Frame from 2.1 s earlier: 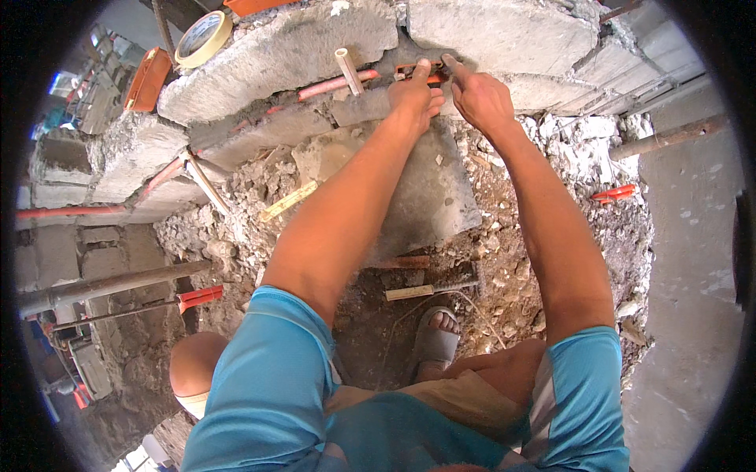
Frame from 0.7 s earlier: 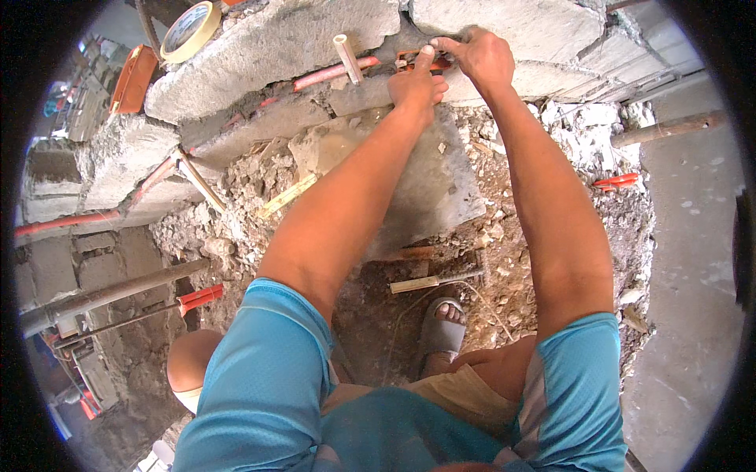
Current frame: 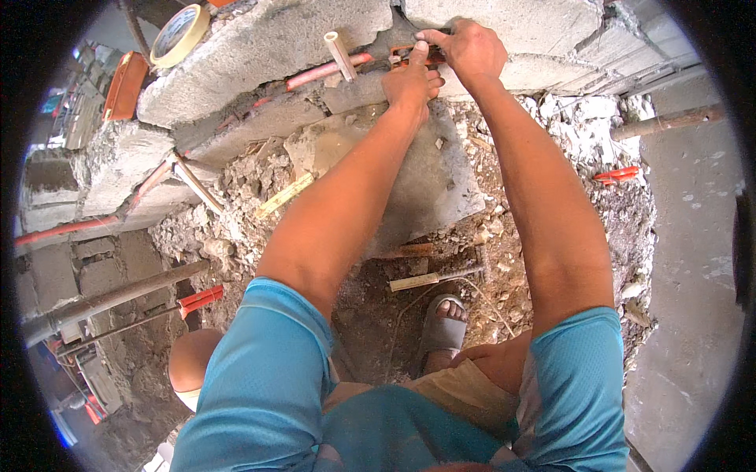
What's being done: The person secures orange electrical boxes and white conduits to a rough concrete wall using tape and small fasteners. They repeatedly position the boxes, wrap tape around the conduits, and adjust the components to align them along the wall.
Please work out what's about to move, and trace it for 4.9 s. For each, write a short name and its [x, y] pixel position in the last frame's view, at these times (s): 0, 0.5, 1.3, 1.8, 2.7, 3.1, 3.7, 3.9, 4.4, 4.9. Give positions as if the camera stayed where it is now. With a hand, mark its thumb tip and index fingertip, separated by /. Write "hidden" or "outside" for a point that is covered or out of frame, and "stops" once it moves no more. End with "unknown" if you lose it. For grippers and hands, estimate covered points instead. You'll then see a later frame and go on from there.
left hand: [425, 43]/[428, 65] [381, 31]/[432, 57] [391, 39]/[434, 51] [398, 48]/[439, 68] [396, 66]/[416, 85] [390, 84]/[409, 103] [383, 88]/[397, 102] [362, 114]/[375, 126] [332, 138]/[345, 144] [337, 153]/[347, 159]
right hand: [421, 37]/[456, 42] [409, 43]/[452, 42] [405, 29]/[465, 35] [412, 35]/[470, 35] [442, 32]/[454, 43] [441, 30]/[455, 42] [460, 62]/[457, 58] [463, 57]/[454, 50] [457, 63]/[462, 58] [428, 91]/[441, 86]

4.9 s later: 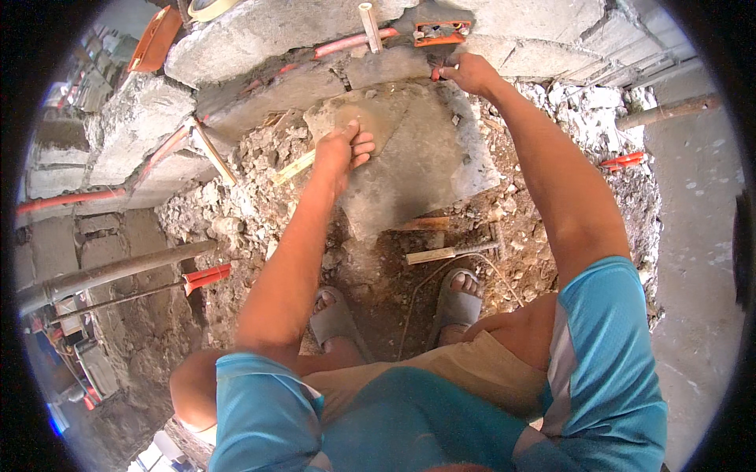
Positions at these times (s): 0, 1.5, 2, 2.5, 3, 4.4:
left hand: [355, 123]/[364, 131] [331, 336]/[334, 326] [330, 341]/[332, 332] [339, 339]/[338, 329] [343, 345]/[345, 333] [346, 352]/[348, 338]
right hand: [441, 71]/[452, 67] [390, 70]/[429, 53] [392, 65]/[433, 50] [382, 68]/[417, 52] [408, 86]/[427, 57] [425, 68]/[404, 22]

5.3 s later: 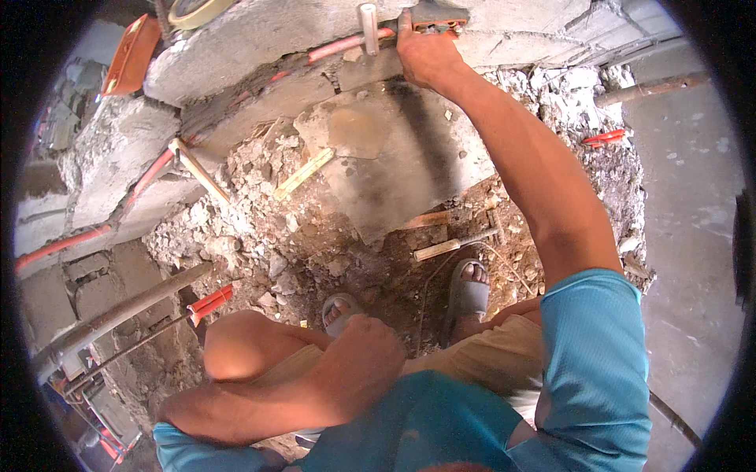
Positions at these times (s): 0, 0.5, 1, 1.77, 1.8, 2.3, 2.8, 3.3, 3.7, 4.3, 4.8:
left hand: [371, 363]/[377, 345] [380, 376]/[377, 364] [381, 373]/[381, 357] [387, 369]/[386, 352] [389, 367]/[388, 350] [386, 381]/[387, 365] [385, 367]/[388, 350] [387, 371]/[390, 351] [395, 368]/[394, 349] [394, 368]/[397, 332] [388, 367]/[392, 344]
right hand: [414, 55]/[406, 18] [420, 61]/[406, 18] [442, 54]/[423, 8] [455, 43]/[425, 8] [458, 40]/[426, 8] [460, 49]/[434, 19] [444, 37]/[436, 18] [411, 24]/[443, 21] [411, 21]/[442, 23] [406, 80]/[406, 57] [409, 74]/[383, 44]

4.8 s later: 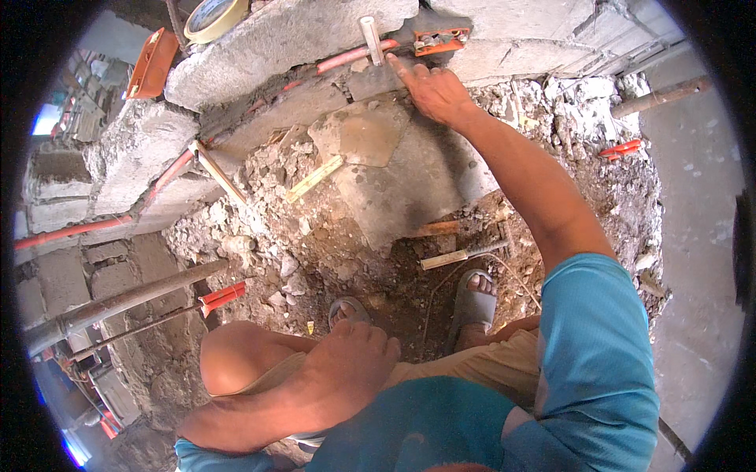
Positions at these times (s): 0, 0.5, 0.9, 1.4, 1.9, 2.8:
left hand: [375, 370]/[383, 348] [393, 347]/[395, 329] [389, 359]/[386, 349] [417, 361]/[409, 355] [416, 379]/[412, 370] [192, 175]/[187, 185]
right hand: [418, 85]/[391, 56] [429, 79]/[395, 50] [427, 72]/[395, 53] [438, 120]/[436, 117] [438, 135]/[445, 125] [447, 117]/[448, 106]

